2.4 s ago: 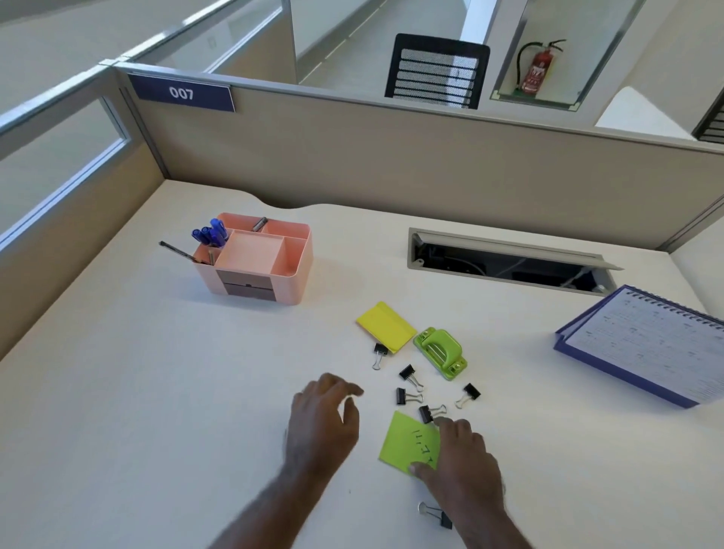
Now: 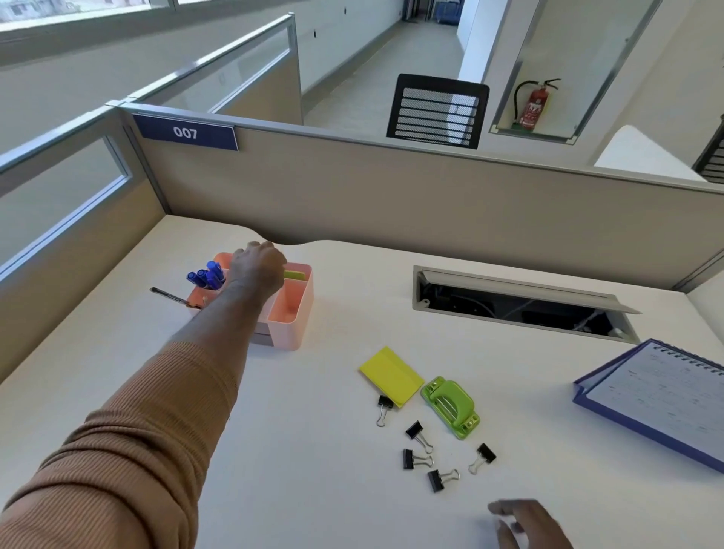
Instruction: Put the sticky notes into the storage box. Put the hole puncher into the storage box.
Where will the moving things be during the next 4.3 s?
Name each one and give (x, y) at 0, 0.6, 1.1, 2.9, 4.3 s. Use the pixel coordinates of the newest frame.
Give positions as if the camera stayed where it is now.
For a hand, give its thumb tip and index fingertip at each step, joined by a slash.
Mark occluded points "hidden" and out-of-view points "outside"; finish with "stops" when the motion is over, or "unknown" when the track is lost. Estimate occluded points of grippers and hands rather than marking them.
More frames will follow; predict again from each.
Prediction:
yellow sticky note pad: (391, 376) (391, 376) (378, 375) hidden (291, 270)
green hole puncher: (451, 406) (451, 406) (451, 406) (451, 406) (369, 394)

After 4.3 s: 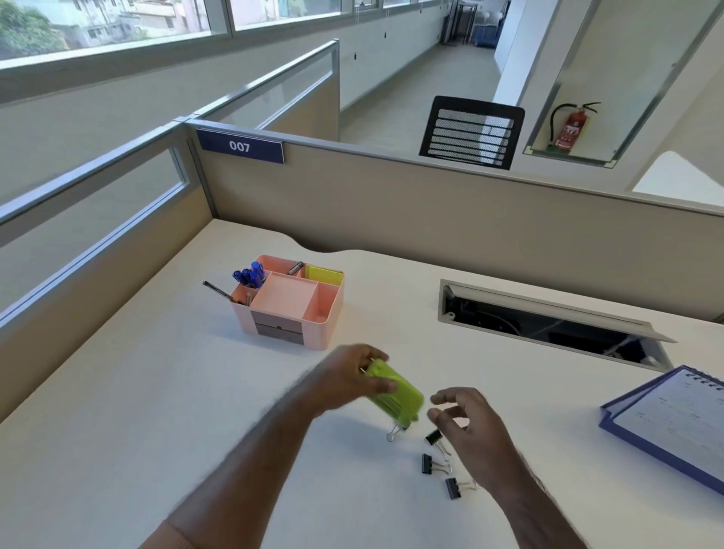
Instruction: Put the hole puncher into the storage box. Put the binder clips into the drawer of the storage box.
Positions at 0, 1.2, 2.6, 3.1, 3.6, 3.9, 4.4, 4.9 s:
green hole puncher: (395, 393) (324, 303) hidden hidden hidden hidden (318, 308) (318, 308)
clear plastic drawer: (279, 333) (279, 333) (251, 332) (252, 330) (252, 336) (250, 338) (269, 346) (269, 346)
left hand: (392, 387)/(385, 361) (328, 301)/(313, 288) (284, 335)/(285, 330) (286, 330)/(288, 325) (270, 341)/(279, 344) (264, 354)/(272, 354) (251, 371)/(256, 369) (312, 440)/(317, 441)
right hand: (434, 413)/(434, 406) (560, 507)/(558, 487) (292, 316)/(293, 304) (288, 319)/(297, 306) (294, 326)/(299, 307) (294, 325)/(298, 307) (329, 322)/(322, 314) outside

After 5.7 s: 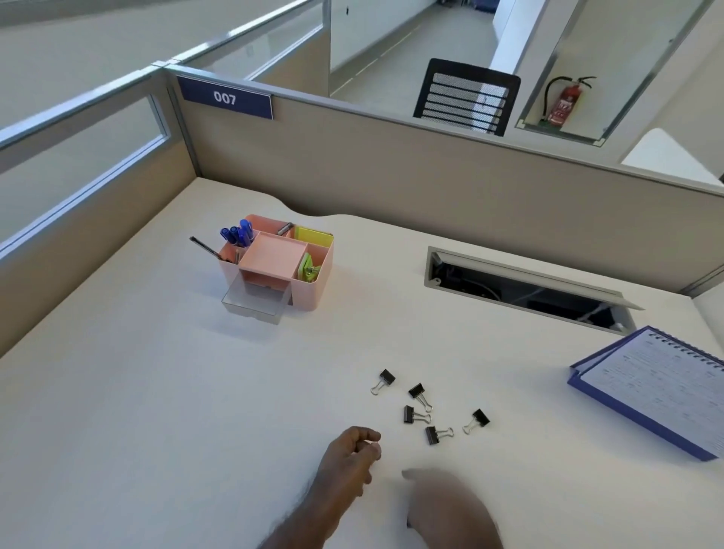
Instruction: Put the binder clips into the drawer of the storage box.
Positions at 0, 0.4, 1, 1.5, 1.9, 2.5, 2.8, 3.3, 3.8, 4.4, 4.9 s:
black binder clip: (412, 456) (396, 418) (254, 293) (260, 296) (264, 299) (270, 304) stops
black binder clip: hidden hidden (463, 529) (463, 529) (452, 516) (392, 408) (371, 362) (249, 279) (251, 295) stops
black binder clip: (434, 435) (434, 435) (434, 435) (434, 435) (434, 435) (434, 435) (434, 435) (434, 435) (434, 430) (434, 425) (381, 359)
left hand: (376, 450)/(382, 444) (385, 419)/(392, 415) (250, 295)/(251, 290) (248, 293)/(248, 290) (262, 292)/(258, 281) (372, 384)/(376, 373) (370, 370)/(373, 365) (253, 283)/(244, 270) (248, 300)/(235, 292) (266, 286)/(264, 280) (370, 359)/(373, 347)
right hand: (412, 497)/(397, 487) (407, 407)/(404, 399) (448, 425)/(442, 417) (438, 459)/(439, 445) (437, 524)/(437, 503) (392, 402)/(397, 405) (382, 359)/(384, 367) (439, 390)/(435, 383) (420, 426)/(425, 415) (432, 429)/(426, 426) (390, 361)/(383, 349)

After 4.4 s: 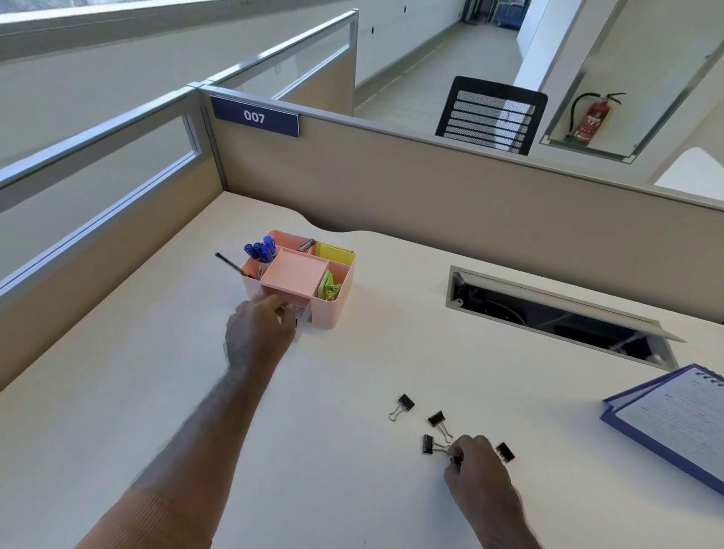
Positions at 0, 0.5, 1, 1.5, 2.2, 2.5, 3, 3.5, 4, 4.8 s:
black binder clip: (456, 460) (403, 388) (300, 317) (276, 315) (280, 318) (282, 319) (286, 322) hidden hidden hidden
black binder clip: (430, 445) (430, 445) (430, 445) (430, 445) (428, 446) (428, 439) (361, 380) (270, 304) (271, 311) hidden
left hand: (287, 305)/(286, 298) (391, 386)/(394, 373) (292, 312)/(289, 310) (273, 311)/(261, 313) (276, 304)/(272, 296) (294, 323)/(295, 310) (354, 385)/(363, 375) (268, 310)/(267, 302) (254, 311)/(257, 312) (308, 319)/(314, 310)
right hand: (453, 463)/(448, 460) (412, 389)/(405, 377) (441, 411)/(438, 398) (470, 459)/(467, 440) (419, 467)/(424, 451) (423, 452)/(423, 448) (376, 382)/(368, 374) (402, 400)/(397, 389) (515, 452)/(510, 432) (500, 464)/(499, 461)

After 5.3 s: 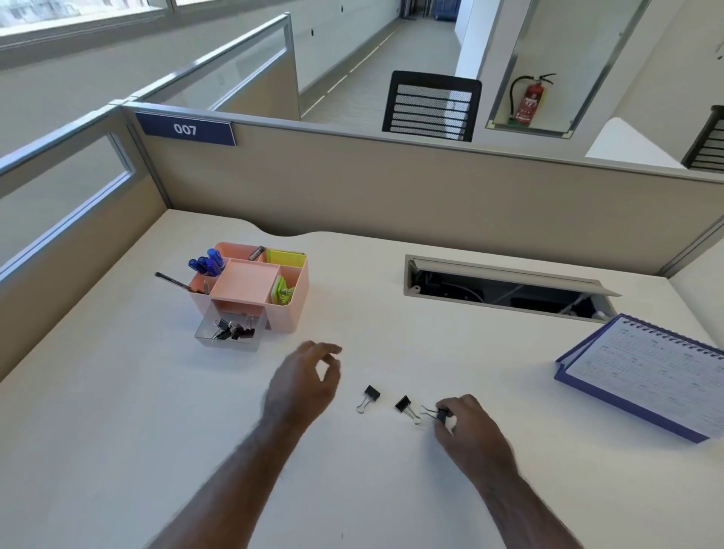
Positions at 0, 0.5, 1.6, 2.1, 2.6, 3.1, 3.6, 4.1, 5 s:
black binder clip: (442, 414) (345, 385) (223, 320) (221, 319) (221, 319) (221, 319) hidden hidden hidden
black binder clip: (404, 404) (404, 404) (404, 404) (394, 400) (318, 387) (205, 305) (224, 318) (222, 316) hidden
black binder clip: (371, 394) (371, 394) (371, 394) (371, 394) (371, 394) (371, 394) (371, 394) (368, 407) (304, 372)
left hand: (336, 362)/(342, 352) (329, 384)/(333, 377) (210, 325)/(214, 324) (214, 328)/(215, 321) (319, 393)/(324, 391) (203, 310)/(200, 299) (217, 318)/(220, 313) (209, 317)/(217, 309) (292, 375)/(294, 370)
right hand: (438, 419)/(436, 411) (347, 403)/(348, 373) (412, 418)/(416, 414) (399, 415)/(402, 426) (316, 403)/(320, 415) (422, 420)/(415, 414) (386, 416)/(377, 399) (387, 419)/(369, 411) (315, 382)/(322, 368)

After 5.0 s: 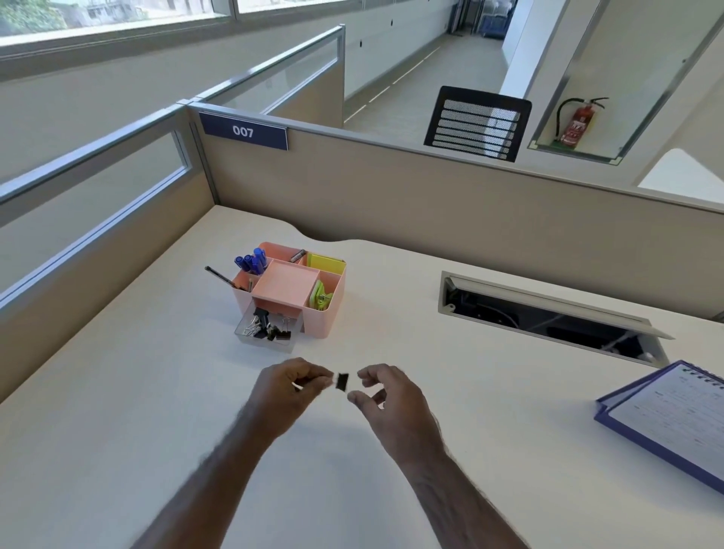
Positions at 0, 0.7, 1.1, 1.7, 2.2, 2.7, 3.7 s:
clear plastic drawer: (268, 328) (268, 328) (268, 328) (268, 328) (264, 323) (273, 314) (276, 318)
black binder clip: (342, 381) (270, 313) hidden hidden hidden hidden hidden
left hand: (327, 382)/(331, 378) (258, 316)/(257, 308) (268, 320)/(270, 313) (258, 354)/(259, 354) (268, 344)/(264, 344) (281, 320)/(276, 321) (278, 316)/(276, 312)
right hand: (353, 393)/(360, 379) (443, 424)/(438, 416) (461, 440)/(456, 429) (346, 357)/(344, 338) (317, 307)/(316, 304) (312, 314)/(316, 299) (307, 313)/(315, 297)

